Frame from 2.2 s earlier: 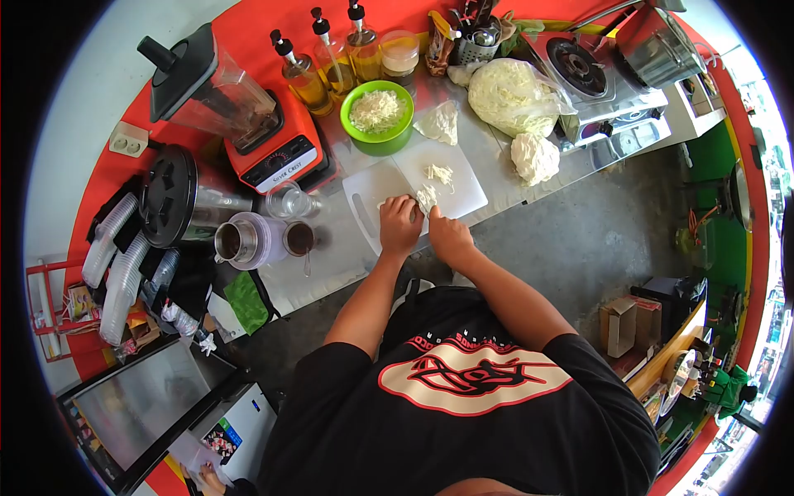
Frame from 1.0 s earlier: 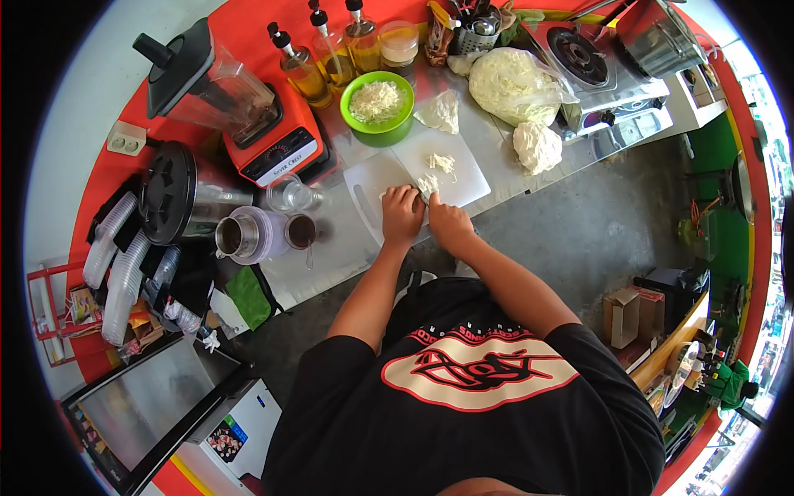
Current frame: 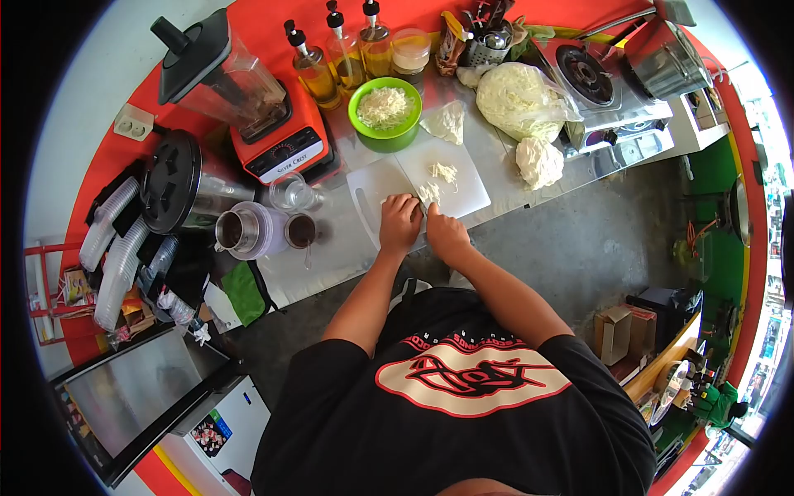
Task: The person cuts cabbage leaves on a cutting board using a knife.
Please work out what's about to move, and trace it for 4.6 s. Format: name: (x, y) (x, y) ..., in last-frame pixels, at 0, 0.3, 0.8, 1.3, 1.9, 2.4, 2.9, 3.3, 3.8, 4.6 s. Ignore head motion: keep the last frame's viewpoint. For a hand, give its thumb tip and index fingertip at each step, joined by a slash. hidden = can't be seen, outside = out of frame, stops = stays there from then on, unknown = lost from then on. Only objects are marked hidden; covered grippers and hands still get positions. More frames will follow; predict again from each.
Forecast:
left hand: (419, 204)/(417, 199) (418, 206)/(417, 201) (416, 208)/(416, 202) (415, 207)/(413, 204) (411, 208)/(410, 202) (412, 209)/(410, 204) (413, 208)/(410, 203) (408, 210)/(404, 193) (393, 198)/(380, 185) (399, 217)/(392, 208)
right hand: (434, 221)/(437, 213) (437, 224)/(439, 215) (432, 222)/(435, 212) (435, 223)/(437, 213) (433, 231)/(435, 220) (429, 224)/(433, 214) (432, 230)/(433, 219) (429, 220)/(434, 209) (440, 235)/(446, 219) (438, 234)/(447, 226)

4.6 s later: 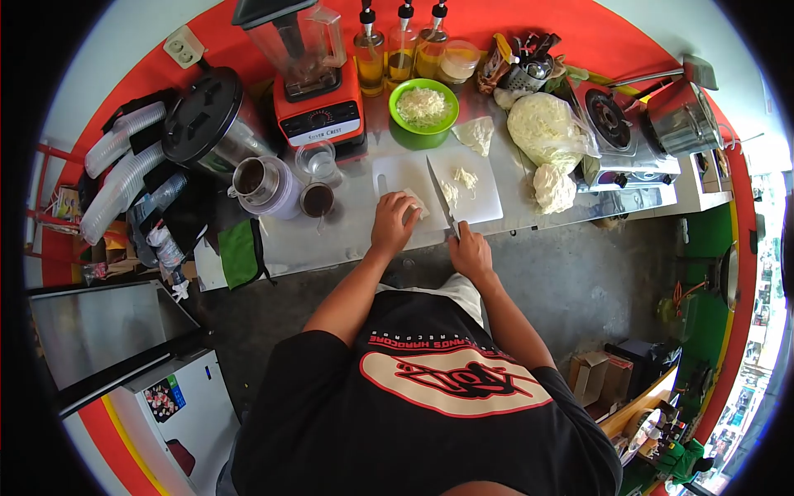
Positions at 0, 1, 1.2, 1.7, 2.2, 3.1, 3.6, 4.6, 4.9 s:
kitchen knife: (440, 193) (415, 200) (411, 192) (413, 197) (435, 187) (435, 198) (431, 192) (427, 186) (426, 185)
folded cabbage leaf piece: (414, 203) (411, 202) (411, 200) (406, 203) (416, 194) (399, 201) stops
left hand: (418, 208)/(413, 199) (414, 206)/(409, 202) (415, 207)/(410, 202) (414, 205)/(408, 197) (420, 200)/(417, 190) (429, 210)/(433, 198) stops
right hand: (450, 234)/(460, 228) (431, 233)/(443, 235) (425, 223)/(437, 223) (428, 233)/(442, 233) (443, 223)/(454, 228) (447, 235)/(457, 237) (442, 227)/(453, 228) (438, 222)/(449, 223) (436, 221)/(447, 222)

